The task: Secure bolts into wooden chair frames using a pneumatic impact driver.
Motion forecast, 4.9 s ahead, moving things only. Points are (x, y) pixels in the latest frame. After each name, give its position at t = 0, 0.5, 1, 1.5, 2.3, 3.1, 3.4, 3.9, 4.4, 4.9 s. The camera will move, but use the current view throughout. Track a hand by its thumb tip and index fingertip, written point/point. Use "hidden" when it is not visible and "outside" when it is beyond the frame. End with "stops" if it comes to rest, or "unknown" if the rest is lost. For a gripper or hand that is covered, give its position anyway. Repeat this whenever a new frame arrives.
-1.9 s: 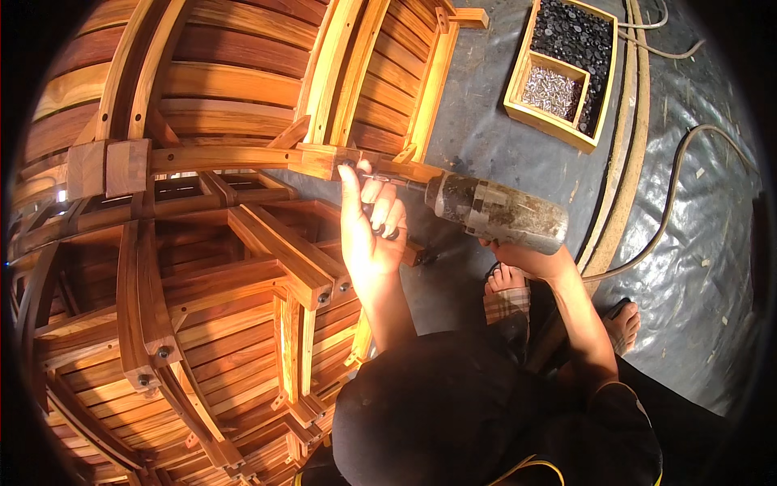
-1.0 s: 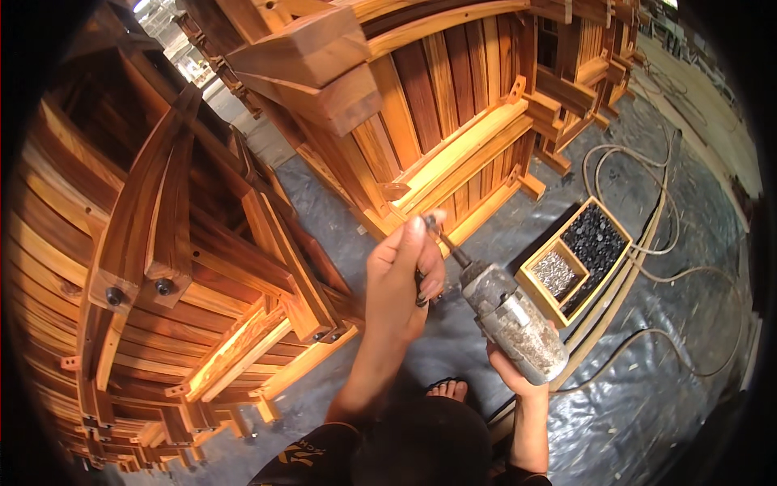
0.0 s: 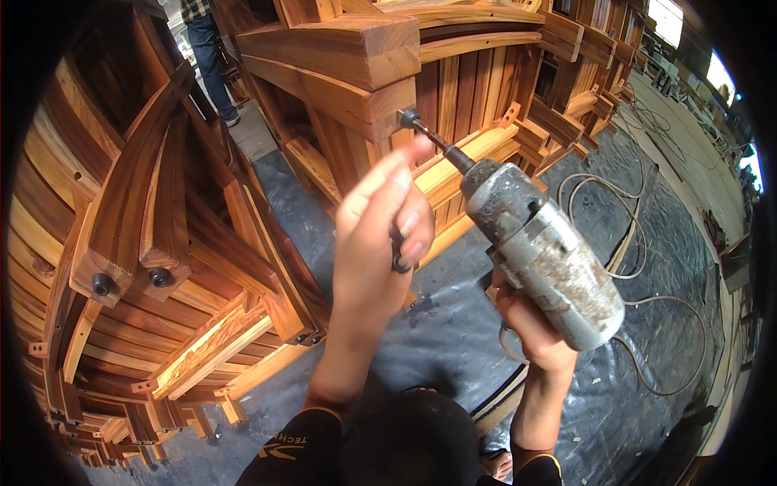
worn silver pneumatic impact driver: (541, 253) (557, 240) (538, 241) (537, 235) (537, 232) (551, 266) (538, 324) (533, 337) stops
handful of black bolts: (398, 249) (400, 371) (401, 368) (401, 365) hidden hidden hidden (464, 268) (467, 284) (439, 315)
left hand: (403, 174)/(426, 149) (408, 359)/(426, 354) (418, 365)/(429, 364) (412, 359)/(419, 352) (413, 381)/(419, 388) (424, 351)/(431, 361) (426, 256)/(442, 272) (479, 228)/(487, 249) (486, 243)/(501, 255) (447, 293)/(457, 296)
right hand: (500, 304)/(506, 282) (520, 295)/(518, 273) (504, 304)/(519, 265) (509, 299)/(511, 254) (504, 294)/(510, 245) (518, 328)/(522, 288) (508, 369)/(518, 320) (505, 369)/(512, 338) (503, 364)/(511, 331) (505, 362)/(510, 336)

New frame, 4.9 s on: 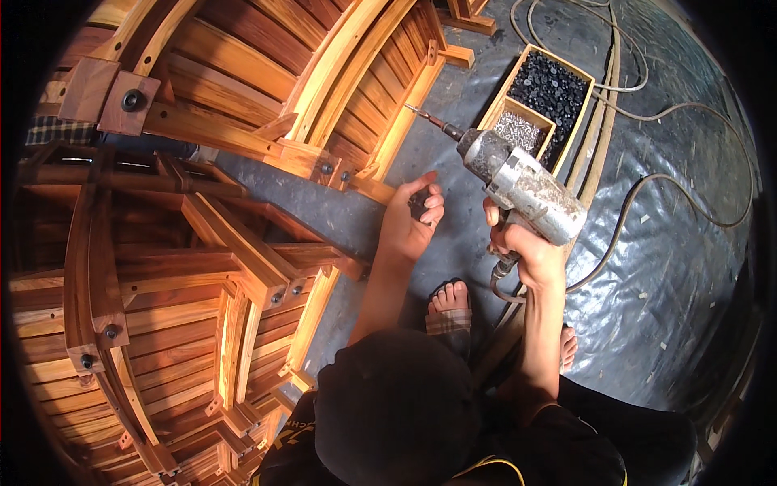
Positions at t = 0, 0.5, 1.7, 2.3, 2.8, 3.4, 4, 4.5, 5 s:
worn silver pneumatic impact driver: (524, 186) (527, 187) (502, 204) (496, 210) (496, 206) (434, 82) (355, 1) (336, 1) outside
black round-headed bolt: hidden hidden (379, 134) (380, 139) (381, 140) (232, 44) (205, 18) (159, 47) (158, 36)
handful of black bolts: (419, 204) (417, 198) (370, 177) (366, 186) (364, 187) (207, 170) (180, 137) (182, 156) (364, 231)
left hand: (415, 177)/(431, 175) (419, 169)/(434, 168) (353, 117)/(381, 125) (351, 123)/(376, 133) (354, 125)/(383, 130) (147, 108)/(177, 51) (122, 90)/(137, 38) (121, 110)/(139, 59) (452, 250)/(463, 250)
right hand: (504, 236)/(498, 200) (509, 238)/(501, 194) (489, 250)/(481, 221) (484, 251)/(473, 227) (479, 246)/(473, 225) (428, 187)/(386, 130) (374, 141)/(315, 53) (358, 149)/(300, 69) (396, 103)/(341, 35)

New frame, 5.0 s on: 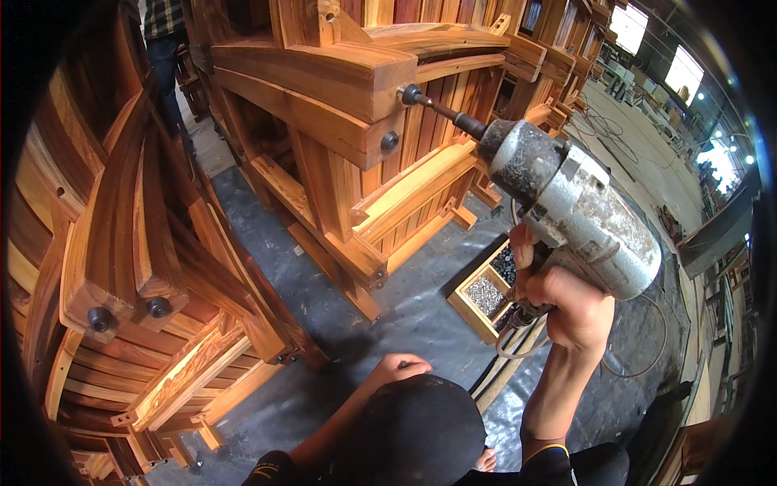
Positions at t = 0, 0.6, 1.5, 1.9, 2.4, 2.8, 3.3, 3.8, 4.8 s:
worn silver pneumatic impact driver: (571, 209) (567, 200) (574, 155) (530, 272) (456, 343) (458, 343) (474, 320) (547, 253) (588, 243)
wooden two-compartment hardware box: (492, 289) (492, 289) (492, 289) (492, 289) (492, 289) (559, 257) (556, 245) (583, 208) (571, 229)
black round-headed bolt: (410, 95) (401, 89) (375, 78) hidden hidden hidden hidden hidden hidden
handful of black bolts: (405, 332) (408, 377) hidden hidden hidden hidden hidden hidden (531, 242)
left hand: (426, 366)/(431, 368) (411, 369)/(425, 363) (410, 350)/(412, 365) (411, 338)/(411, 356) (383, 336)/(381, 354) (387, 351)/(383, 366) (364, 352)/(364, 366) (509, 273)/(511, 288) (534, 219)/(538, 227)
right hand: (535, 285)/(531, 243) (537, 281)/(531, 233) (569, 230)/(554, 206) (526, 305)/(525, 306) (451, 347)/(446, 356) (475, 351)/(474, 358) (480, 323)/(471, 333) (545, 253)/(539, 257) (588, 259)/(580, 254)

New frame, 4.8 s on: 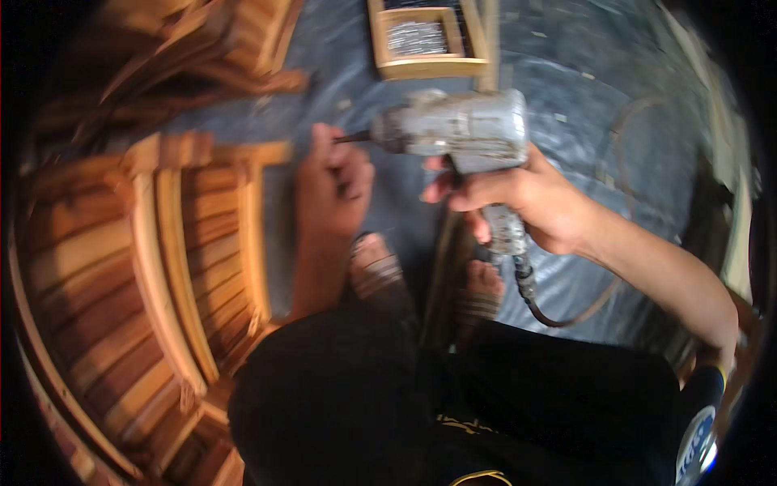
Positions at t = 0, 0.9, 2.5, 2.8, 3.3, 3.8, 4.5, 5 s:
worn silver pneumatic impact driver: (459, 131) (359, 176) (359, 176) (359, 175) (360, 173) (352, 162) stops
black round-headed bolt: hidden (289, 176) (277, 182) (284, 180) (288, 175) (290, 163) (287, 162) (292, 153)
handful of black bolts: (341, 183) (295, 207) (280, 204) (283, 201) (288, 195) (291, 192) (289, 192) (283, 228)
left hand: (322, 128)/(339, 137) (280, 172)/(294, 165) (270, 176)/(279, 175) (273, 170)/(287, 174) (282, 164)/(295, 168) (289, 164)/(296, 163) (287, 165)/(292, 164) (285, 208)/(293, 195)
right hand: (464, 200)/(446, 172) (359, 203)/(349, 195) (357, 208)/(349, 195) (356, 209)/(348, 195) (353, 202)/(349, 193) (342, 188)/(339, 181) stops

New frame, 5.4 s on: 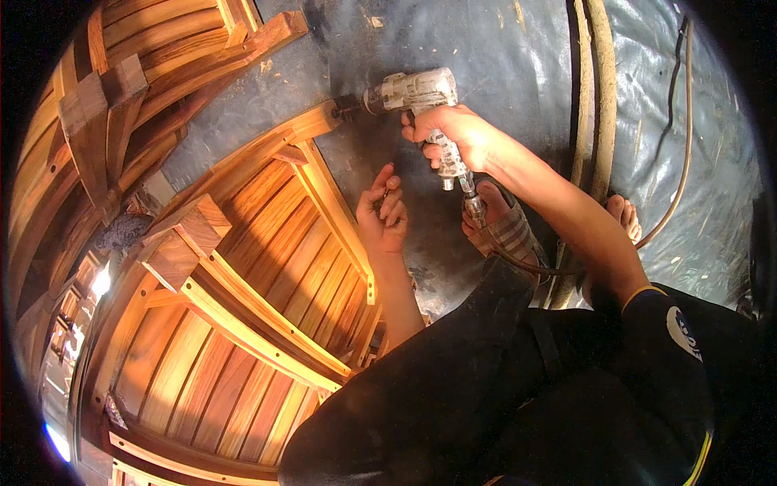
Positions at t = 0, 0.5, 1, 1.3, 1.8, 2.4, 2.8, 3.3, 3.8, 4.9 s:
worn silver pneumatic impact driver: (418, 94) (413, 92) (418, 92) (418, 96) (386, 204) (406, 191) (411, 184) (415, 176) (432, 144) (421, 171)
handful of black bolts: (382, 205) (396, 218) (393, 221) (367, 220) (297, 253) (295, 244) (299, 233) (298, 231) (353, 190) (300, 248)
left hand: (378, 188)/(387, 166) (390, 190)/(400, 176) (376, 191)/(388, 178) (341, 188)/(355, 185) (229, 233)/(252, 219) (224, 218)/(254, 202) (223, 216)/(251, 200) (226, 207)/(251, 189) (315, 171)/(329, 157) (228, 227)/(245, 204)
right hand: (418, 134)/(408, 123) (414, 130)/(405, 120) (420, 131)/(410, 120) (435, 148)/(415, 131) (427, 259)/(388, 227) (423, 244)/(401, 220) (424, 235)/(394, 203) (429, 229)/(399, 200) (454, 215)/(416, 180) (434, 218)/(415, 199)

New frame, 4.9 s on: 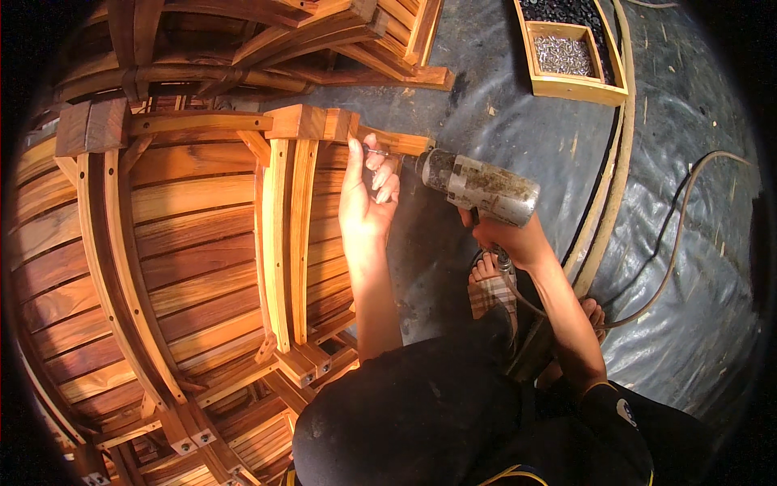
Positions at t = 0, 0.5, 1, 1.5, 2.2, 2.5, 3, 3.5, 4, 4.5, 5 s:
worn silver pneumatic impact driver: (481, 187) (478, 185) (458, 174) (448, 168) (447, 157) (446, 158) (442, 155) (437, 155) (438, 154) (453, 184) (461, 191)
black round-headed bolt: (367, 148) (369, 150) (362, 137) (352, 136) (351, 130) stops
handful of black bolts: (375, 192) (370, 189) (366, 179) (359, 186) (384, 235) (390, 238) (396, 246) (402, 246) (409, 260) (375, 234) (372, 221)
left hand: (346, 144)/(369, 140) (354, 142)/(373, 144) (354, 139)/(373, 128) (351, 146)/(361, 128) (387, 211)/(401, 194) (395, 217)/(404, 201) (396, 221)/(409, 205) (399, 226)/(413, 215) (413, 233)/(426, 223) (371, 204)/(382, 191) (365, 197)/(378, 173)
right hand: (472, 219)/(467, 203) (470, 224)/(462, 203) (450, 203)/(447, 182) (439, 197)/(437, 176) (439, 185)/(437, 166) (437, 187)/(436, 168) (434, 185)/(432, 163) (432, 186)/(431, 161) (433, 184)/(428, 155) (447, 216)/(441, 191) (462, 231)/(448, 201)

